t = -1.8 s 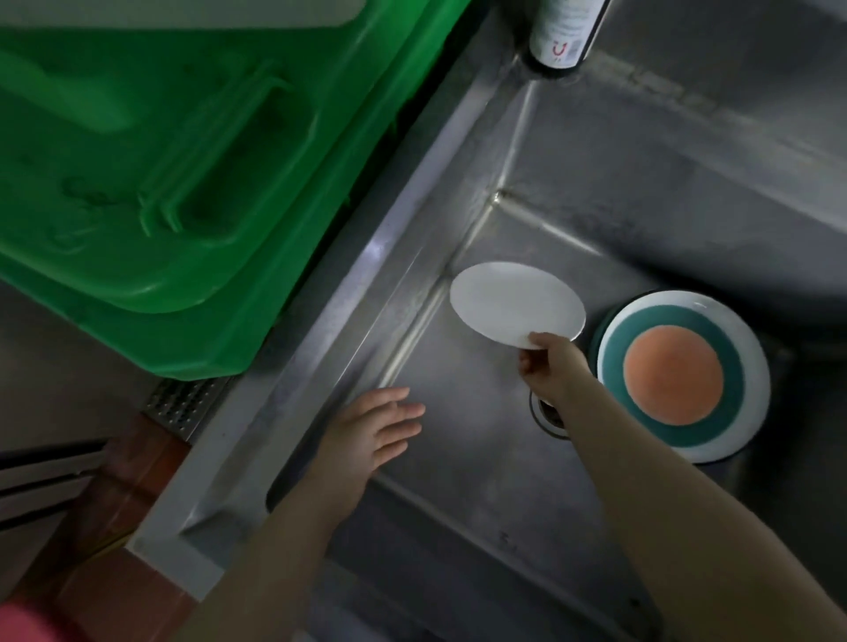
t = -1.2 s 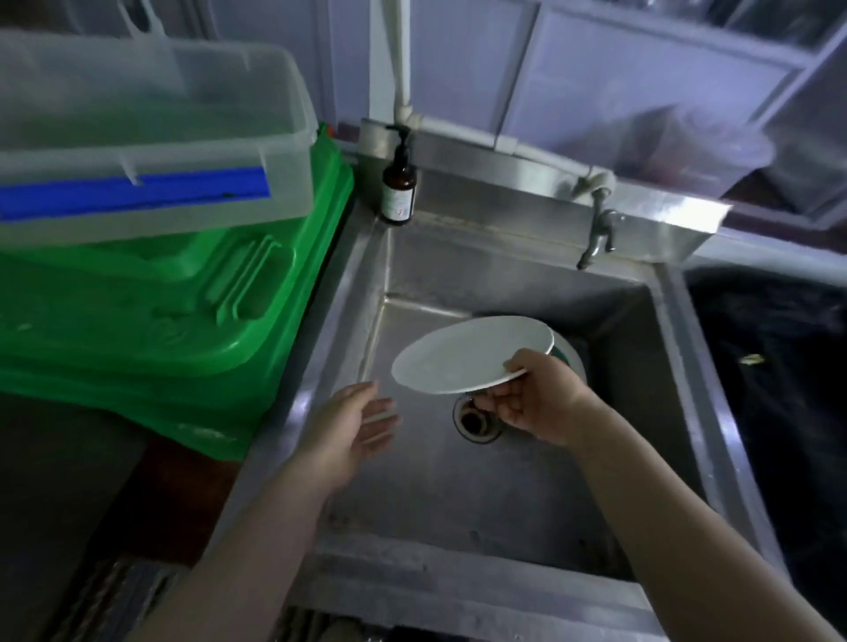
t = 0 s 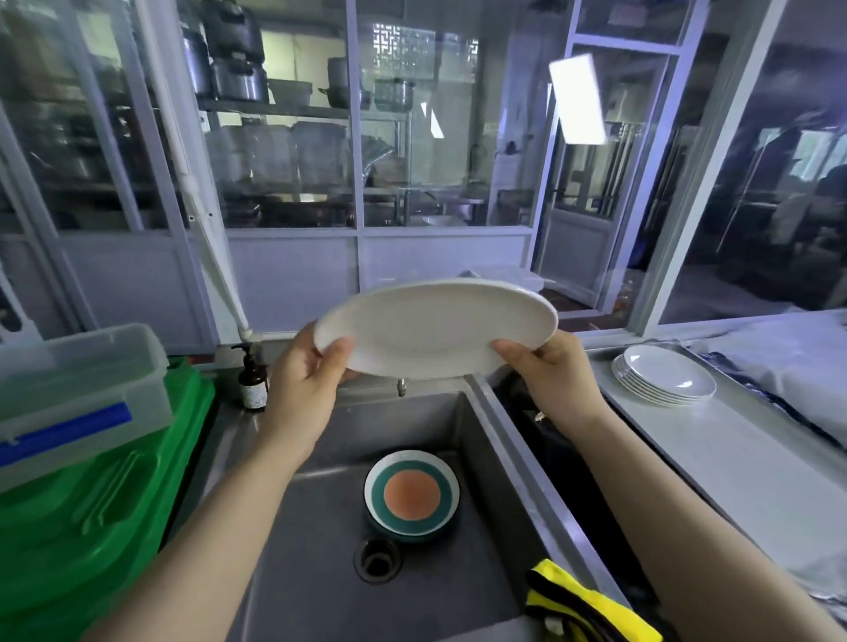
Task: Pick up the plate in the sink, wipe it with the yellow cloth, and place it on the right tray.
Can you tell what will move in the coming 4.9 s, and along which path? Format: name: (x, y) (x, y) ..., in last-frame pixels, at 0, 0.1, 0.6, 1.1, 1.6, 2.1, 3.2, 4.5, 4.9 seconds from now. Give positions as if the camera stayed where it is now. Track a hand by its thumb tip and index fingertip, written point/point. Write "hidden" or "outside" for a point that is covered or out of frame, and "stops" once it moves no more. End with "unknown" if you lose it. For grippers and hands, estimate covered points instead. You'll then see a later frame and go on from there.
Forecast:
white plate: (435, 328) (457, 335) (472, 455) (445, 474) (427, 457) (352, 414) (387, 415) (343, 398) (305, 400)
yellow cloth with black trim: (590, 606) (590, 606) (590, 606) (593, 603) (516, 437) (426, 493) (422, 388) (323, 463) (355, 461)
left hand: (355, 330)/(353, 321) (392, 357)/(391, 352) (449, 507)/(456, 477) (434, 524)/(436, 487) (420, 520)/(418, 488) (376, 478)/(373, 445) (398, 489)/(394, 449) (361, 496)/(356, 455) (287, 447)/(310, 415)
right hand: (495, 342)/(493, 340) (519, 351)/(516, 350) (563, 442)/(545, 443) (561, 618)/(538, 565) (516, 453)/(509, 410) (432, 503)/(390, 479) (439, 402)/(412, 362) (350, 469)/(283, 457) (398, 456)/(330, 463)

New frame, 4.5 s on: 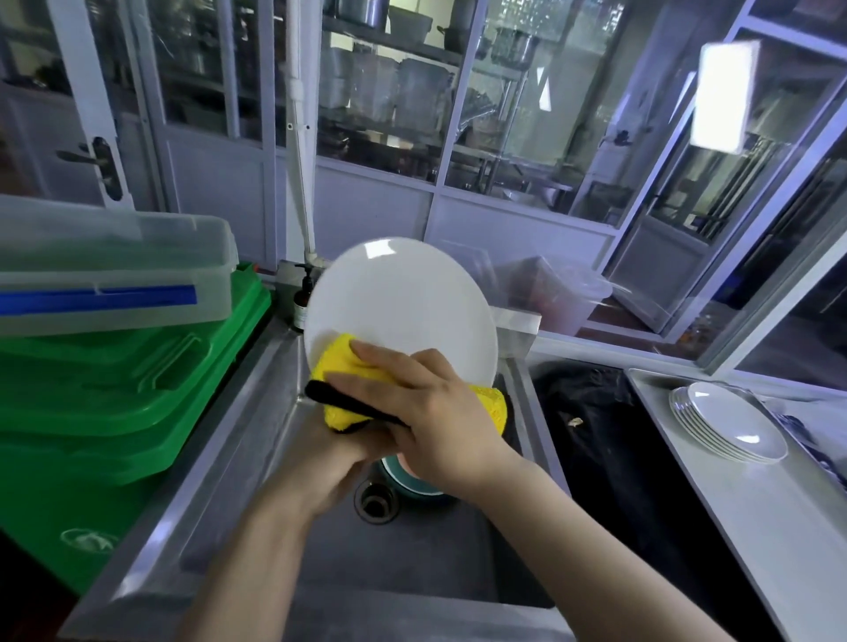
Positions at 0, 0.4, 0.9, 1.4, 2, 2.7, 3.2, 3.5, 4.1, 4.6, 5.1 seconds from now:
white plate: (401, 338) (361, 329) (403, 338) (442, 335) (473, 317) (434, 274) (421, 276) (418, 280) (379, 189) (426, 238) (414, 238)
yellow cloth with black trim: (381, 390) (406, 399) (409, 365) (491, 358) (529, 414) (522, 357) (484, 181) (459, 168) (424, 218) (456, 175) (479, 217)
left hand: (395, 437)/(401, 397) (338, 367)/(364, 345) (383, 405)/(398, 374) (418, 397)/(422, 372) (390, 357)/(401, 272) (406, 321)/(413, 308) (417, 309)/(412, 322) (405, 310)/(414, 291) (352, 239)/(359, 214) (394, 273)/(402, 244) (389, 271)/(395, 243)
right hand: (392, 408)/(333, 376) (440, 411)/(373, 397) (432, 393)/(387, 359) (485, 319)/(505, 267) (527, 328)/(516, 311) (517, 307)/(519, 285) (452, 270)/(407, 191) (447, 253)/(391, 189) (431, 286)/(375, 237) (430, 248)/(388, 206) (480, 281)/(444, 225)

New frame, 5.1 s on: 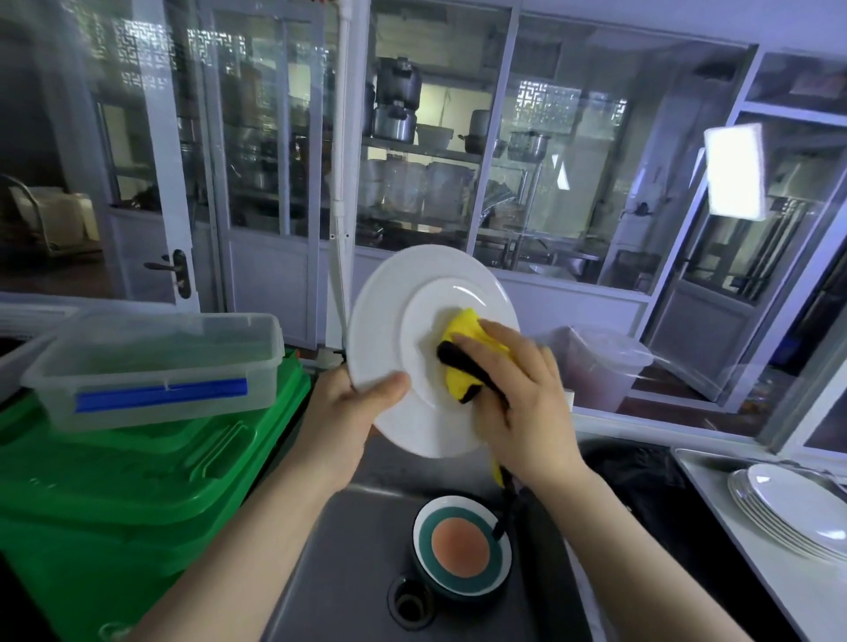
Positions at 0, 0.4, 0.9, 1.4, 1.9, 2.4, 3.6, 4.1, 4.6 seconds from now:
white plate: (433, 351) (431, 332) (457, 335) (442, 317) (416, 262) (411, 268) (443, 328) (444, 326) (462, 361)
yellow cloth with black trim: (474, 360) (515, 423) (561, 416) (550, 288) (507, 314) (507, 362) (500, 371) (477, 401) (506, 351)
left hand: (412, 381)/(417, 355) (385, 357)/(396, 332) (331, 307)/(387, 330) (382, 280)/(405, 283) (369, 262)/(377, 253) (375, 279)/(372, 262) (406, 359)/(415, 359) (408, 389)/(440, 355) (414, 414)/(442, 376)
right hand: (495, 382)/(460, 335) (537, 339)/(525, 334) (535, 318)/(522, 310) (542, 294)/(543, 253) (504, 345)/(495, 278) (510, 334)/(506, 283) (483, 384)/(443, 346) (510, 414)/(458, 361) (526, 368)/(518, 307)

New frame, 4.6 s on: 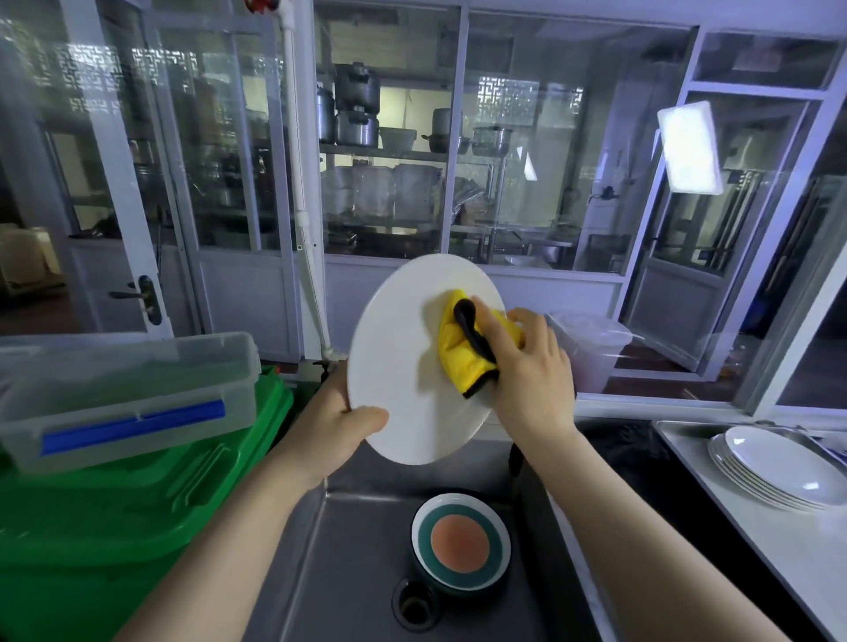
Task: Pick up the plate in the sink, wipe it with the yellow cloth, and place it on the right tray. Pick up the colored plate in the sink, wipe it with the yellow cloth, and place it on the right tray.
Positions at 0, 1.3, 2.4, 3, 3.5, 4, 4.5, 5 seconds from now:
white plate: (427, 359) (462, 544) (649, 532) (784, 485) (794, 463) (791, 464) (784, 462) (784, 462)
yellow cloth with black trim: (472, 344) outside outside stops
left hand: (385, 417)/(410, 376) (421, 573)/(438, 545) (634, 528)/(634, 517) (640, 473)/(646, 461) (639, 469)/(645, 460) (630, 471)/(635, 461) (607, 472)/(614, 459) (486, 491)/(495, 474)
right hand: (495, 359)/(481, 300) outside (719, 577)/(710, 561) (840, 540)/(842, 529) (832, 503)/(837, 497) (834, 501)/(827, 502) (779, 511)/(761, 511) (628, 548)/(610, 544)

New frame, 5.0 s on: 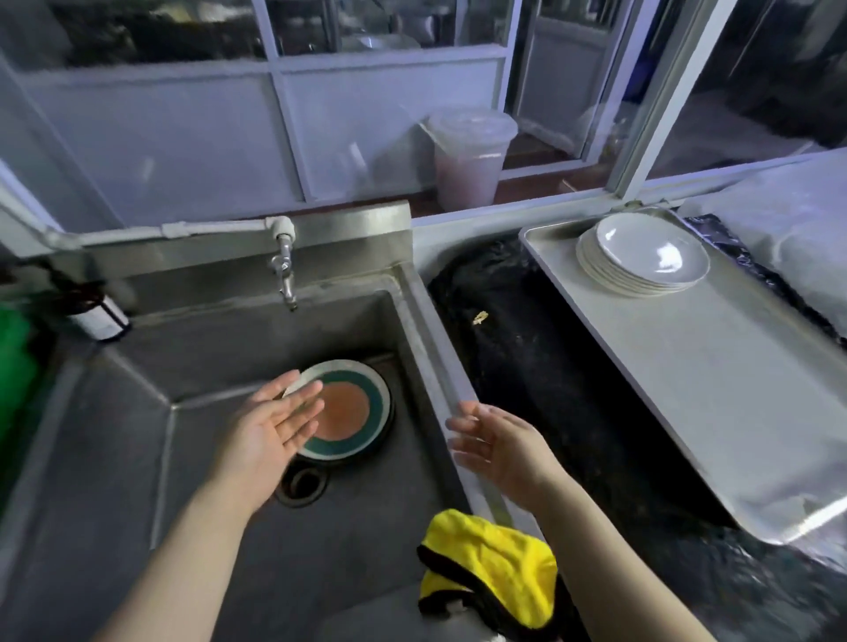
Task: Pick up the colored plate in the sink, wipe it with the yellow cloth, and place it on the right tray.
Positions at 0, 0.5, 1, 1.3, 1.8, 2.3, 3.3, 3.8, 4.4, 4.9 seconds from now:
teal, orange and white plate: (337, 410) (337, 410) (337, 410) (339, 412) (341, 415) (325, 419) (120, 474) outside (118, 515) (228, 458)
left hand: (292, 399)/(301, 372) (167, 509)/(177, 479) (235, 487)/(240, 474) (267, 450)/(267, 449) (290, 439)/(290, 440) (263, 457)/(264, 451) outside outside unknown
right hand: (475, 409)/(456, 409) (373, 473)/(368, 469) (374, 434)/(373, 432) (381, 409)/(391, 408) (389, 409)/(386, 401) (378, 413)/(382, 399) (222, 474)/(226, 445) (12, 567)/(1, 594) unknown

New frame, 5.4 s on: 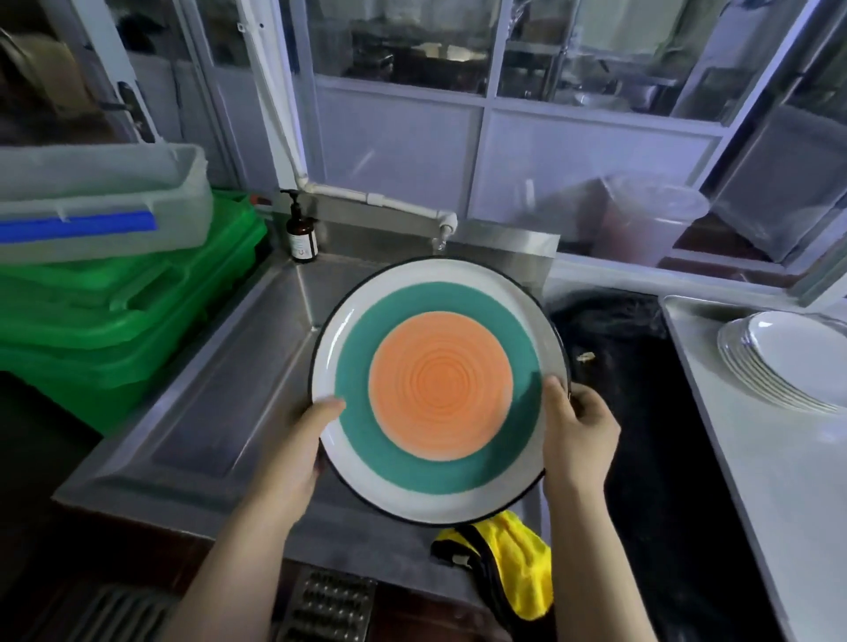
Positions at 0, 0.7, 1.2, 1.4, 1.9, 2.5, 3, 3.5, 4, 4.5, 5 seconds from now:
teal, orange and white plate: (441, 388) (364, 366) (305, 345) (287, 311) (273, 208) (307, 246) (296, 256) (274, 236) (261, 251) (269, 250) (224, 240)
yellow cloth with black trim: (503, 563) (493, 552) (473, 469) (444, 380) (258, 104) (177, 98) (165, 165) (153, 249) (282, 185) (204, 316) (260, 330)
left hand: (343, 397)/(357, 394) (279, 376)/(288, 367) (222, 349)/(231, 341) (196, 318)/(205, 317) (163, 213)/(183, 235) (216, 277)/(221, 275) (188, 237)/(229, 275) (162, 223)/(205, 251) (170, 237)/(188, 262) (173, 246)/(192, 272) (146, 246)/(154, 274)
right hand: (553, 375)/(546, 401) (466, 519)/(492, 476) (490, 494)/(485, 443) (478, 405)/(479, 353) (331, 199)/(328, 94) (287, 189)/(251, 136) (261, 242)/(225, 195) (228, 318)/(177, 263) (360, 237)/(317, 178) (261, 374)/(217, 354) (322, 376)/(270, 357)

